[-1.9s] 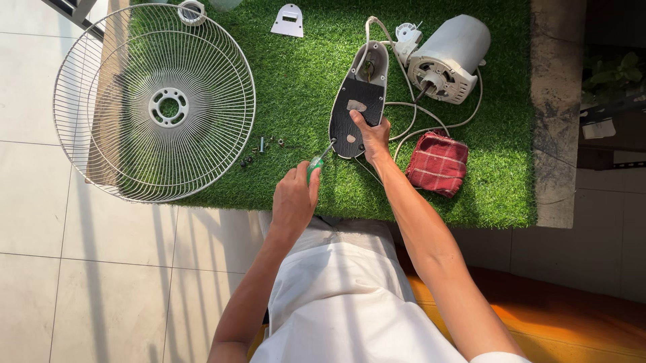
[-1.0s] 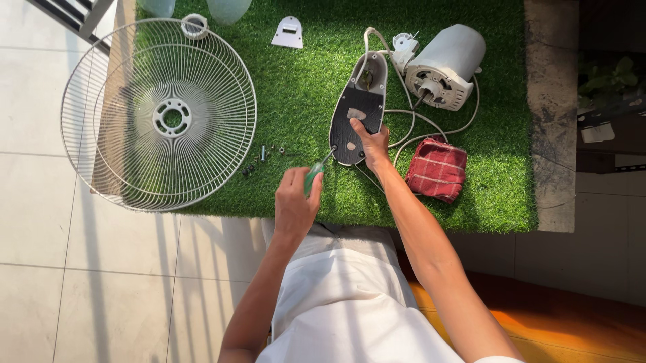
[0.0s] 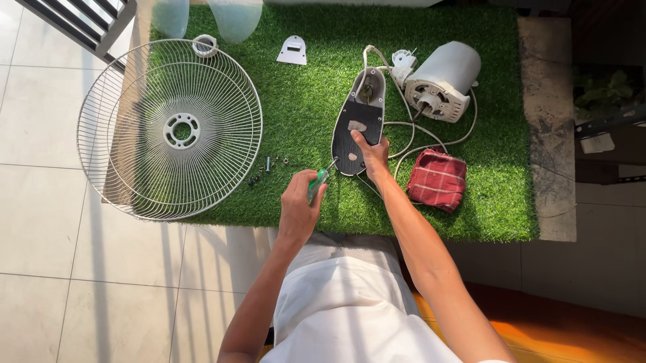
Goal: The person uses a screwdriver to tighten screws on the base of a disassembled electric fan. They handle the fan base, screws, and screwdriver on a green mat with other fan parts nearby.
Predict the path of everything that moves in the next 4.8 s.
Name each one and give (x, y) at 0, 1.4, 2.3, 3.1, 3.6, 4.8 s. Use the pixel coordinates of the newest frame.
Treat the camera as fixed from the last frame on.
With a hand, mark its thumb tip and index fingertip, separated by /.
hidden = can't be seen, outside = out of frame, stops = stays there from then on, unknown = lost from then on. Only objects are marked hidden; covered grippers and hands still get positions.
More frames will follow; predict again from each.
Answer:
left hand: (325, 185)/(315, 176) (337, 189)/(319, 176) (329, 189)/(326, 174) stops

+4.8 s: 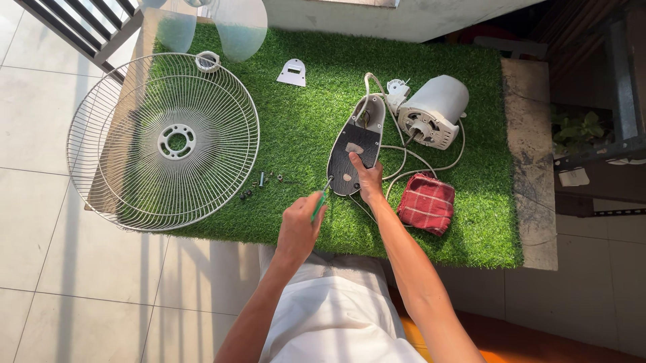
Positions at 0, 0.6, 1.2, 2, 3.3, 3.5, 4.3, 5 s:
left hand: (325, 206)/(320, 193) (331, 202)/(322, 204) (324, 199)/(315, 207) (327, 203)/(317, 200) (329, 200)/(322, 203) stops

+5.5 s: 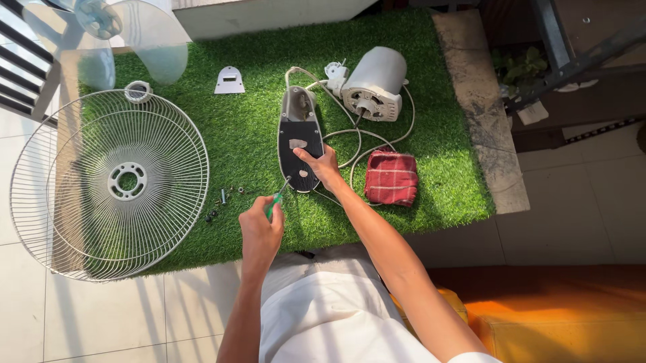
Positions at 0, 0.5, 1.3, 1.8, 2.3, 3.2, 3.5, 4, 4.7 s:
green-handled screwdriver: (278, 198) (282, 199) (274, 201) (278, 202) (265, 205) (275, 203) (265, 205) (275, 203) (276, 202)
left hand: (279, 203)/(277, 200) (287, 207)/(278, 214) (280, 204)/(268, 203) (285, 212)/(277, 215) (268, 213)/(263, 202) (280, 208)/(273, 215) (270, 208)/(255, 202) (281, 209)/(272, 217) (274, 214)/(273, 212)

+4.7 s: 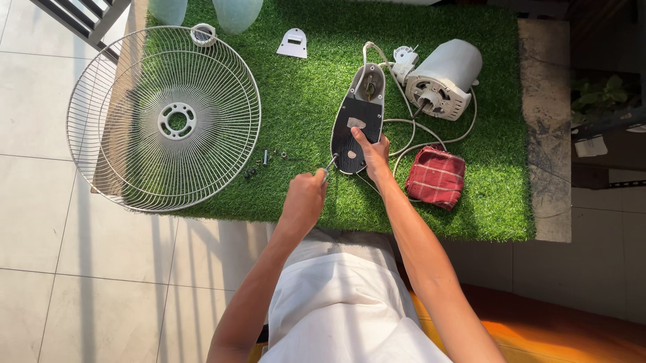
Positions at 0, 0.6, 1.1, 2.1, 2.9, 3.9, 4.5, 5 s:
green-handled screwdriver: (326, 171) (311, 177) (323, 158) (335, 101) (398, 135) (402, 137) (408, 146) (384, 163)
fan base with black bottom plate: (359, 120) (360, 119) (340, 115) (326, 110) (372, 126) stops
left hand: (322, 183)/(321, 181) (312, 182)/(308, 173) (317, 182)/(304, 163) (295, 181)/(294, 177) (354, 165)/(348, 152) (347, 156)/(345, 144) (278, 160)/(275, 154) (257, 172)/(255, 167)
right hand: (354, 131)/(357, 128) (355, 130)/(362, 125) (343, 148)/(340, 148) (322, 104)/(338, 95) (384, 135)/(386, 133) (381, 135)/(391, 126) (387, 141)/(396, 135) (361, 160)/(369, 152)

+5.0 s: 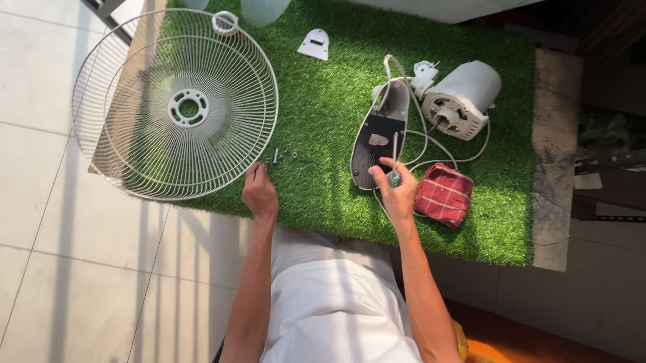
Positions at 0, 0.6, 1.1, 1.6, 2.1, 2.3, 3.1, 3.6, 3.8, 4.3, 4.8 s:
green-handled screwdriver: (395, 173) (384, 187) (393, 201) (392, 203) (392, 202) (391, 203) (402, 201) (417, 196) (417, 195) (413, 185) (427, 176)
small dark screw: hidden (324, 160) (379, 146) (375, 146) (375, 147) (376, 153) (398, 140) (414, 140) (413, 145) (408, 138) (410, 135)
left hand: (264, 169)/(262, 164) (319, 161)/(317, 154) (373, 151)/(378, 147) (370, 149)/(375, 145) (371, 150)/(376, 145) (371, 158)/(375, 148) (384, 159)/(382, 133) (391, 140)/(357, 117) (390, 142)/(374, 134) (391, 144)/(380, 137) (391, 144)/(379, 137)
right hand: (373, 169)/(381, 161) (373, 195)/(381, 172) (388, 210)/(391, 191) (387, 213)/(392, 191) (386, 211)/(392, 190) (387, 212)/(390, 191) (399, 216)/(406, 194) (413, 209)/(420, 190) (413, 206)/(420, 188) (410, 196)/(417, 180) (430, 187)/(434, 169)

